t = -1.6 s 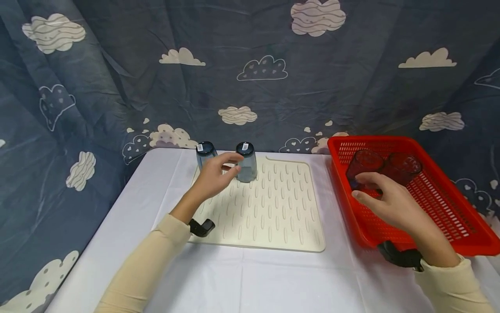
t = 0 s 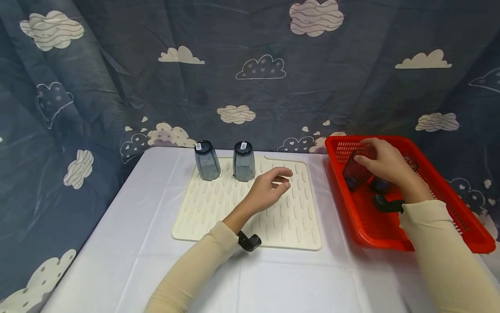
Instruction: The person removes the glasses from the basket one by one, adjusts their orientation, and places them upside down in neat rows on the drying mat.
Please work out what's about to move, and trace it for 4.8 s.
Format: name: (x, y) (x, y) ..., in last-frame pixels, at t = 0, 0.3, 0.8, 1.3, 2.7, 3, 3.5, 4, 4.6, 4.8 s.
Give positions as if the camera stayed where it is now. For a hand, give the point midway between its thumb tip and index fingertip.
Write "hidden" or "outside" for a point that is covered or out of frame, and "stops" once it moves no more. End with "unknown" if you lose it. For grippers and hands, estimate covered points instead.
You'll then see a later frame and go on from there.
smoky blue drinking glass: (358, 169) (358, 169) (356, 169) (356, 169) (380, 162) (381, 165) (368, 173) (345, 182) (328, 183) (321, 185)
left hand: (298, 178) (309, 186) (323, 191) (327, 195) (324, 206) (323, 205) (317, 200) (313, 195) (300, 192) (295, 193)
right hand: (363, 150) (363, 154) (361, 158) (362, 162) (389, 157) (392, 158) (376, 168) (354, 177) (338, 178) (332, 180)

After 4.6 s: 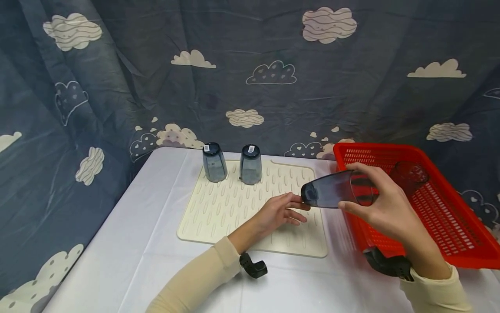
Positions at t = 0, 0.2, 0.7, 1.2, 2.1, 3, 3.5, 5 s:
smoky blue drinking glass: (338, 190) (331, 191) (314, 197) (292, 207) (281, 214) (285, 204) (287, 198) (304, 176)
left hand: (307, 198) (302, 198) (292, 198) (284, 204) (276, 212) (274, 193) (275, 183) (313, 164)
right hand: (347, 185) (340, 187) (324, 192) (303, 203) (295, 210) (301, 205) (300, 204) (313, 184)

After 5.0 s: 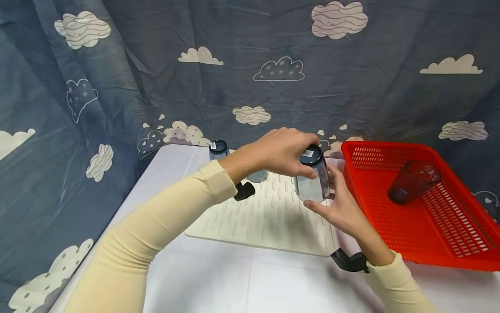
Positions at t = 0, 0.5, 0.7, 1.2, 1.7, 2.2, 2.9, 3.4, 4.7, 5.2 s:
smoky blue drinking glass: (312, 175) (296, 170) stops
left hand: (322, 163) (310, 161) (307, 161) (309, 159) (308, 161) (309, 163) (310, 160) (311, 157) (274, 192) (268, 199)
right hand: (321, 182) (337, 188) (343, 189) (353, 192) (371, 191) (389, 187) (394, 192) (393, 195) (417, 162) (438, 162)

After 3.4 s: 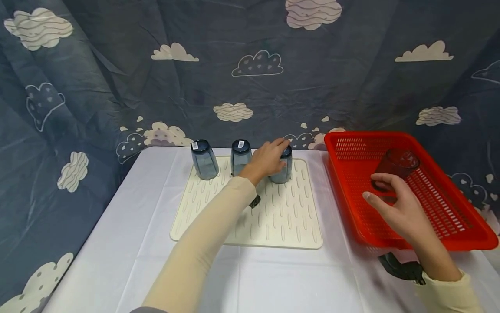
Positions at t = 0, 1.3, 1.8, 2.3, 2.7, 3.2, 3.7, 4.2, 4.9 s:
smoky blue drinking glass: (396, 168) (396, 168) (396, 168) (390, 169) (390, 170) (390, 170) (400, 158) (395, 140) (382, 137)
left hand: (295, 152) (259, 190) (253, 197) (247, 202) (248, 205) (247, 204) (244, 205) (242, 205) (241, 207)
right hand: (374, 185) (395, 151) (416, 150) (394, 157) (397, 158) (396, 156) (413, 143) (404, 124) (391, 120)

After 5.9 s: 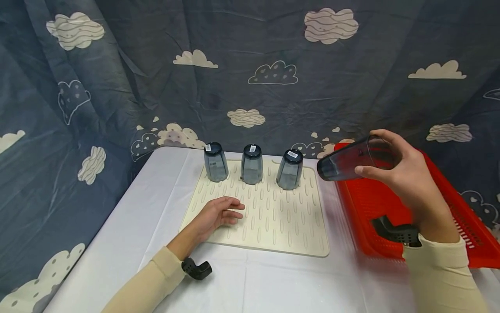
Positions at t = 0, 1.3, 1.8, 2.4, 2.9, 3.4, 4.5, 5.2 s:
smoky blue drinking glass: (358, 159) (295, 182) (275, 190) (261, 200) (262, 201) (263, 201) (258, 190) (260, 184)
left hand: (244, 200) (249, 196) (252, 196) (256, 201) (256, 206) (256, 204) (247, 187) (252, 177)
right hand: (369, 148) (305, 172) (284, 184) (273, 192) (276, 193) stops

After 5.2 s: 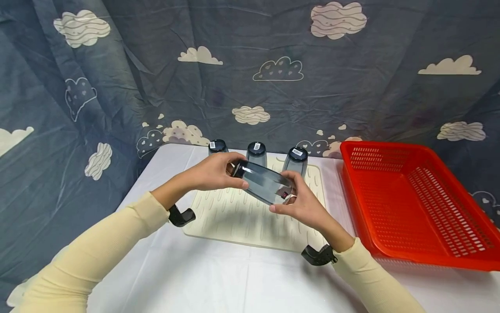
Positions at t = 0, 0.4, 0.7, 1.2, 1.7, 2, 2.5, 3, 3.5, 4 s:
smoky blue drinking glass: (264, 183) (265, 177) (265, 175) (251, 174) (227, 176) (215, 179) (218, 186) (220, 187) (221, 188) hidden
left hand: (256, 175) (258, 169) (260, 164) (253, 164) (232, 168) (222, 170) (225, 175) (229, 176) (230, 175) unknown
right hand: (283, 190) (281, 186) (281, 185) (287, 187) (303, 195) (309, 201) (310, 205) (312, 206) (312, 209) unknown

